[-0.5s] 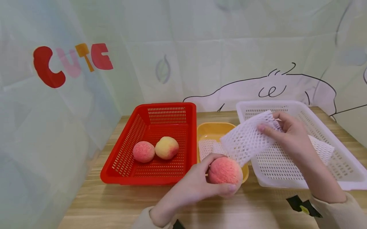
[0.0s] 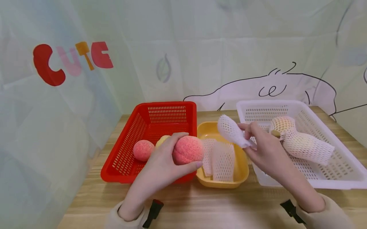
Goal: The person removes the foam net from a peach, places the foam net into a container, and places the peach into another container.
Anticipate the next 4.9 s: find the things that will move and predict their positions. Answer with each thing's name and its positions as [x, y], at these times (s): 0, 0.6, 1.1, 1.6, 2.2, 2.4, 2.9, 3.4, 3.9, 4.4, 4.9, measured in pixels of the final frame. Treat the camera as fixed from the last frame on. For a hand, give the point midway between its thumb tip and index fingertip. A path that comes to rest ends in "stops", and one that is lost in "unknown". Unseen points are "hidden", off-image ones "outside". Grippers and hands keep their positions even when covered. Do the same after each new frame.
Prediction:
pink peach: [189, 151] [167, 148] [174, 154] [178, 158] [181, 161] [180, 161] [179, 163] [176, 165] stops
white foam net: [235, 132] [222, 147] [221, 150] [219, 152] [219, 151] [219, 151] [219, 150] [219, 154] stops
left hand: [189, 148] [167, 146] [171, 152] [175, 156] [177, 159] [177, 160] [174, 155] [174, 153] [176, 148] [186, 147] [194, 152]
right hand: [236, 141] [219, 151] [217, 153] [204, 163] [202, 167] [202, 167] [203, 165] [202, 163] [206, 164] [220, 157] [234, 152]

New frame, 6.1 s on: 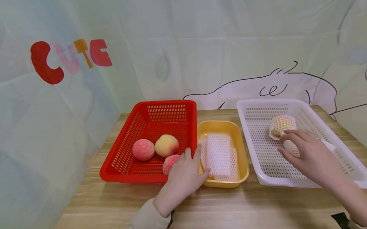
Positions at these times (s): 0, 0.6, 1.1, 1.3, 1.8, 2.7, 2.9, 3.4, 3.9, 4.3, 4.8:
pale yellow peach: [292, 146] [292, 146] [292, 146] [292, 146] [295, 142] [294, 143] [294, 143] [298, 147] [301, 144] [289, 139] [275, 142]
white foam net: [294, 147] [294, 147] [294, 147] [294, 147] [295, 141] [295, 142] [295, 142] [300, 147] [304, 145] hidden hidden
right hand: [270, 145] [284, 140] [288, 139] [286, 139] [285, 140] [284, 144] [283, 145] [287, 146] [288, 141] [277, 137] [261, 141]

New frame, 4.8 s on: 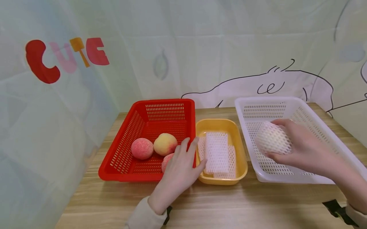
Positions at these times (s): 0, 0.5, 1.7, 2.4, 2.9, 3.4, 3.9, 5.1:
pale yellow peach: [274, 140] [256, 149] [227, 160] [222, 156] [225, 159] [225, 161] stops
white foam net: [275, 140] [258, 149] [232, 159] [231, 156] [230, 158] [229, 160] [230, 160] [236, 158]
left hand: [195, 149] [203, 149] [221, 161] [215, 150] [209, 146] [211, 146] [210, 145] [211, 148]
right hand: [259, 139] [243, 147] [222, 157] [226, 154] [228, 151] [228, 151] [232, 149] [239, 144]

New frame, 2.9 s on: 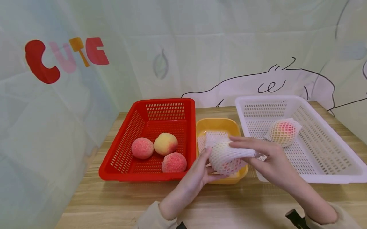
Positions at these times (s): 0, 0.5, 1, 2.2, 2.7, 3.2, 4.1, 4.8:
pale yellow peach: [225, 158] [225, 161] [224, 162] [225, 163] [224, 164] [225, 167] [201, 153] [155, 143]
white foam net: [231, 157] [229, 159] [230, 159] [236, 157] [244, 150] [255, 139] [234, 130] [224, 142]
left hand: [209, 146] [211, 145] [210, 144] [211, 147] [211, 147] [217, 155] [199, 147] [155, 142]
right hand: [228, 151] [228, 150] [232, 149] [239, 144] [247, 137] [254, 127] [234, 139] [219, 144]

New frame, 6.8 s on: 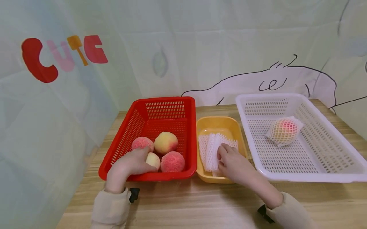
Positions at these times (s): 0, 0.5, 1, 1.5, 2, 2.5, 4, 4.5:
pale yellow peach: [151, 162] [153, 163] [152, 162] [147, 163] [144, 165] stops
left hand: [150, 161] [152, 162] [150, 158] [148, 155] [151, 154] [164, 146] [193, 152] [195, 152]
right hand: [213, 160] [213, 160] [212, 159] [210, 155] [209, 151] [209, 151] [225, 145] [236, 144]

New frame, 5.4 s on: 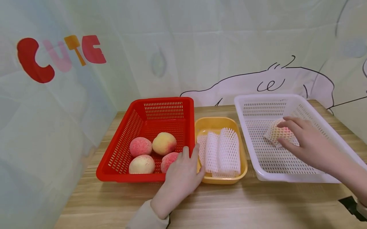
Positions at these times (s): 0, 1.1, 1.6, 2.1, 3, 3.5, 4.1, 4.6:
right hand: [269, 134] [276, 119] [277, 116] [271, 119] [270, 126] [263, 129] [264, 130] [271, 123]

